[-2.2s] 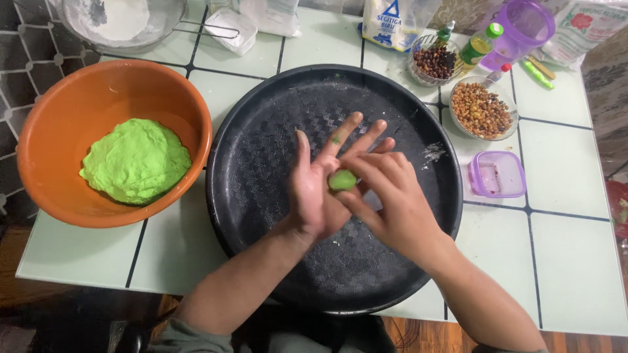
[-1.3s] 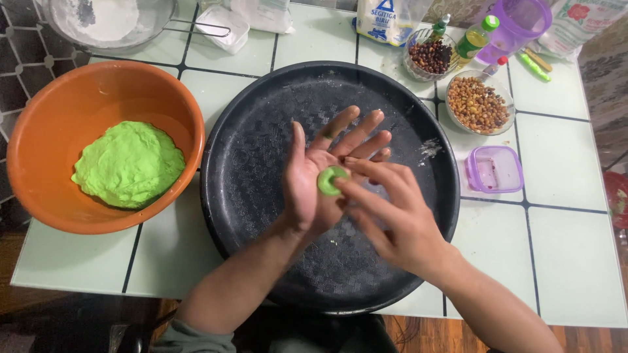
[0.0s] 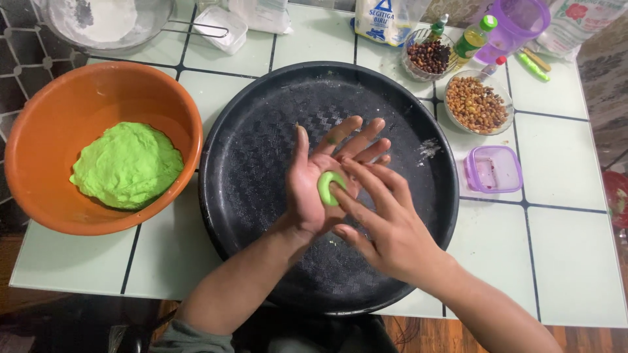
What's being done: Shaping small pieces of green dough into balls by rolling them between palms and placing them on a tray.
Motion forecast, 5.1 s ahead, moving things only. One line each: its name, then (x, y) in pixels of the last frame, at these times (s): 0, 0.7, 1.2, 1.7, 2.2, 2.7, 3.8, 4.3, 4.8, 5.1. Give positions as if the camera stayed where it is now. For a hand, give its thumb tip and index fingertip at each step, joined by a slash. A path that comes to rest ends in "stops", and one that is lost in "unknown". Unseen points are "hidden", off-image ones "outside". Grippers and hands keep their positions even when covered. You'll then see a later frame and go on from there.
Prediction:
small green dough ball: (331, 188) (334, 187) (326, 196) (350, 192) (339, 189) (333, 190) (339, 182) (329, 188) (333, 196) (333, 194)
left hand: (300, 130)/(359, 121) (302, 127)/(357, 121) (299, 132)/(349, 146) (318, 132)/(365, 149) (310, 133)/(353, 148) (301, 134)/(345, 148) (297, 126)/(351, 116) (288, 133)/(338, 123) (300, 137)/(350, 134) (305, 137)/(357, 137)
right hand: (341, 229)/(334, 189) (349, 226)/(343, 187) (501, 117)/(497, 97) (493, 98)/(490, 104) (498, 98)/(495, 99) (494, 91)/(491, 92) (372, 185)/(366, 171) (337, 204)/(333, 189) (333, 200)/(330, 185) (335, 199)/(331, 191)

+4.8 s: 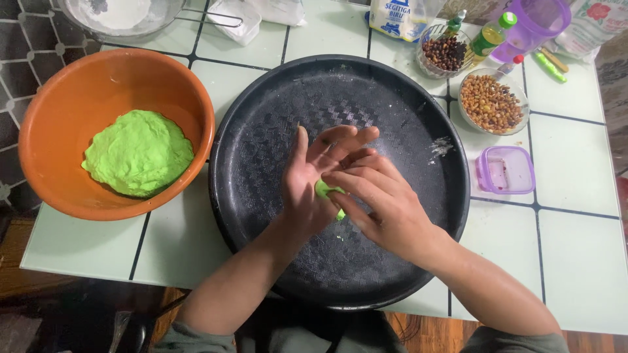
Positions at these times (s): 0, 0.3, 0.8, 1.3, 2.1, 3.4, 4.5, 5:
right hand: (327, 194)/(325, 178) (330, 193)/(326, 185) (327, 193)/(324, 183) (338, 194)/(334, 182) (345, 193)/(343, 181) (355, 192)/(353, 181) (348, 227)/(358, 184) (347, 225)/(351, 185)

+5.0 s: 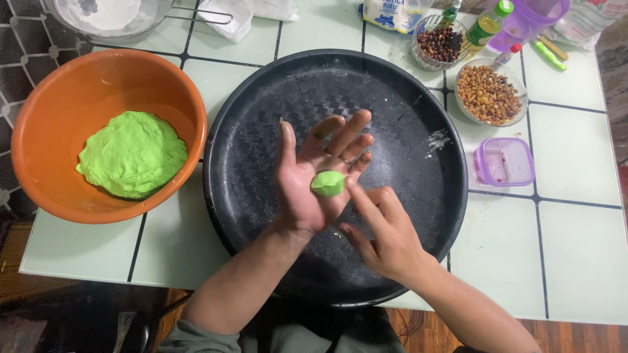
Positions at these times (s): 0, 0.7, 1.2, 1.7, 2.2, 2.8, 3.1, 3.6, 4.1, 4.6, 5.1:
small green dough ball: (328, 183) (333, 184) (339, 192) (343, 187) (336, 187) (328, 186) (324, 186) (326, 183) (329, 180) (323, 182) (325, 182)
left hand: (280, 126)/(336, 118) (296, 128)/(348, 124) (284, 122)/(340, 105) (303, 131)/(370, 108) (309, 136)/(367, 114) (295, 139)/(345, 111) (275, 129)/(339, 105) (305, 127)/(370, 110) (274, 134)/(331, 105) (270, 139)/(324, 112) (273, 138)/(326, 115)
right hand: (340, 222)/(343, 182) (338, 217)/(329, 186) (329, 205)/(339, 180) (324, 196)/(328, 136) (312, 198)/(297, 149) (309, 213)/(303, 131) (379, 191)/(390, 136) (345, 184)/(334, 155) (343, 202)/(350, 187) (335, 201)/(339, 190) (358, 192)/(362, 195)

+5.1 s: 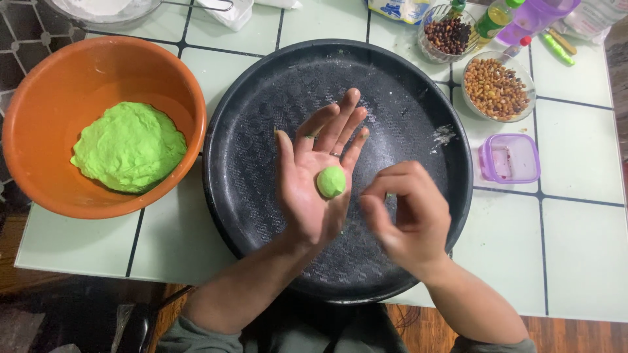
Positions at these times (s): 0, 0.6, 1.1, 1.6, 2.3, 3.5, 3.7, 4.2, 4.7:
left hand: (278, 134)/(334, 111) (288, 120)/(347, 112) (301, 119)/(351, 118) (306, 122)/(351, 121) (306, 123)/(362, 117) (320, 132)/(381, 121) (296, 119)/(369, 104) (292, 128)/(356, 105) (304, 116)/(371, 97)
right hand: (366, 192)/(370, 194) (400, 211)/(404, 218) (378, 223)/(377, 220) (372, 213)/(351, 192) (376, 208)/(355, 188) (293, 221)/(286, 164) (296, 205)/(292, 149) (295, 201)/(297, 142) (321, 195)/(321, 131)

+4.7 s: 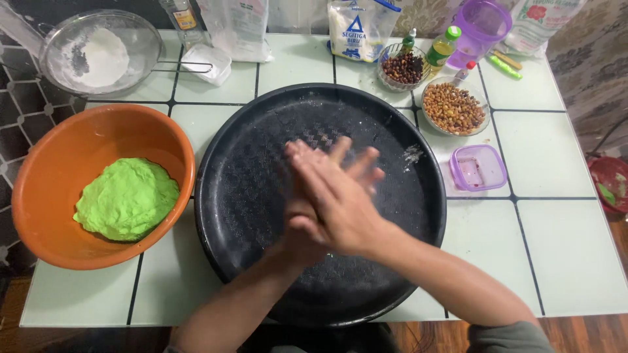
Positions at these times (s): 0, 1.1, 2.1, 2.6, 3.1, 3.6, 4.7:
left hand: (277, 154)/(333, 131) (277, 147)/(339, 124) (260, 152)/(315, 120) (270, 147)/(330, 122) (253, 141)/(310, 112) (261, 160)/(321, 126) (253, 158)/(309, 126)
right hand: (296, 220)/(288, 166) (292, 214)/(282, 171) (291, 227)/(279, 186) (287, 206)/(287, 153) (277, 212)/(269, 170) (280, 211)/(281, 157) (275, 214)/(270, 173)

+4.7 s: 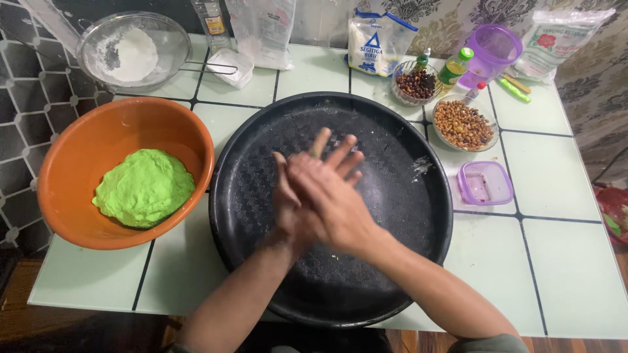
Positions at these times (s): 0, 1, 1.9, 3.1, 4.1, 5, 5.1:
left hand: (275, 154)/(329, 128) (283, 145)/(336, 125) (297, 165)/(334, 137) (280, 146)/(342, 120) (272, 146)/(331, 119) (284, 167)/(333, 134) (272, 152)/(321, 122)
right hand: (293, 207)/(292, 167) (344, 195)/(339, 164) (294, 220)/(282, 182) (302, 208)/(291, 170) (292, 211)/(280, 178) (289, 202)/(284, 160) (293, 201)/(285, 161)

